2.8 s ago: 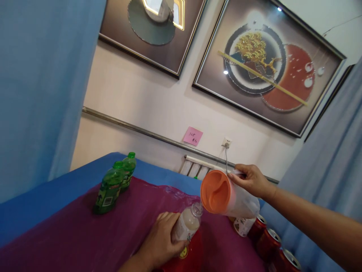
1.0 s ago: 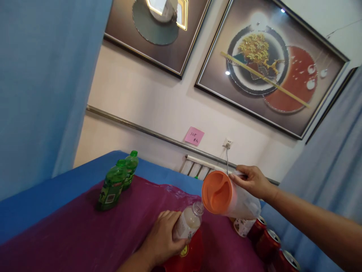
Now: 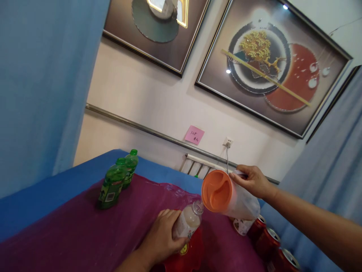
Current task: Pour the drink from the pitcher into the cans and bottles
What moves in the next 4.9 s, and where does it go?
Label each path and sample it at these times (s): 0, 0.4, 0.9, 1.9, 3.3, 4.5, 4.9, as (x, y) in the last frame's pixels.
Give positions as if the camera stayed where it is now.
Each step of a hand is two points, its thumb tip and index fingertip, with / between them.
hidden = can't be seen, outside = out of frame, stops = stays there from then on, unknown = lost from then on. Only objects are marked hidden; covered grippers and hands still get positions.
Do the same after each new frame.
clear pitcher with orange lid: (230, 196) (229, 196) (228, 196) (230, 196) (229, 197) hidden (226, 215)
left hand: (184, 241)/(184, 222) (184, 242)/(184, 222) (184, 243)/(184, 222) (184, 242)/(184, 221) (185, 241)/(184, 222) (187, 226)/(184, 209) (187, 227)/(183, 205)

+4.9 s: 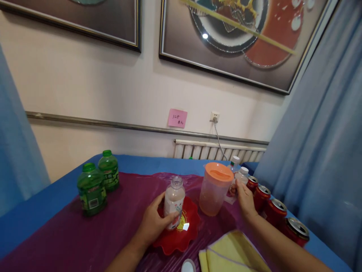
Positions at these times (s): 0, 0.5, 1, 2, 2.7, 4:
clear pitcher with orange lid: (215, 189) (219, 181) stops
clear bottle with white fruit label: (174, 202) (174, 202) (173, 201) (177, 207) (180, 212) (181, 213)
white bottle cap: (188, 266) (188, 266) outside (196, 194) stops
left hand: (175, 212)/(171, 193) (176, 208)/(171, 194) (175, 209)/(170, 193) (178, 218)/(178, 197) (180, 225)/(182, 201) (180, 226)/(181, 202)
right hand: (237, 179)/(234, 189) (206, 266)/(201, 253) outside/(184, 267) (198, 201)/(203, 199) (198, 205)/(196, 193) (203, 206)/(200, 189)

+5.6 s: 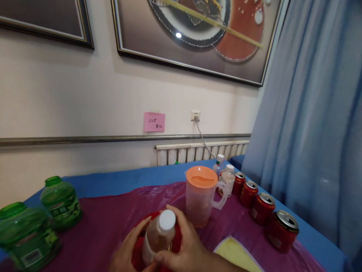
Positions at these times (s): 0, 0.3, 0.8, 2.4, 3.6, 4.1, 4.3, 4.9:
clear bottle with white fruit label: (158, 240) (186, 236) (245, 199) (235, 196) stops
white bottle cap: (167, 221) (197, 197) (248, 179) (238, 179) stops
green plastic bottle: (27, 237) (27, 237) (27, 237) (27, 237) (20, 241) (138, 207) (143, 214) (153, 221)
left hand: (158, 255)/(150, 221) (145, 246)/(143, 216) (144, 230)/(142, 214) (88, 217)/(86, 213) (63, 235)/(45, 243) (149, 215)/(138, 208) (151, 222)/(143, 210) (155, 237)/(148, 213)
right hand: (156, 262)/(167, 208) (182, 234)/(185, 207) (239, 189)/(247, 185) unknown

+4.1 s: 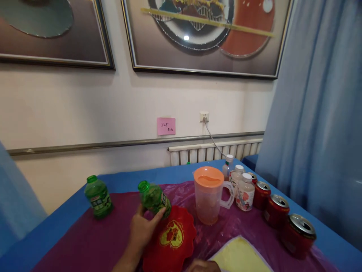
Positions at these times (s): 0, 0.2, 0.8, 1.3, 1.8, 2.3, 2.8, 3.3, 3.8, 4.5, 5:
clear pitcher with orange lid: (209, 195) (209, 195) (208, 195) (209, 192) (204, 177) (200, 178) (196, 178) stops
green plastic bottle: (154, 199) (158, 205) (165, 213) (163, 217) (161, 221) (161, 223) (161, 224) (160, 225) stops
left hand: (163, 207)/(154, 200) (165, 213)/(159, 202) (169, 225)/(163, 205) (168, 230)/(165, 208) (168, 234)/(166, 211) (169, 238)/(167, 213) stops

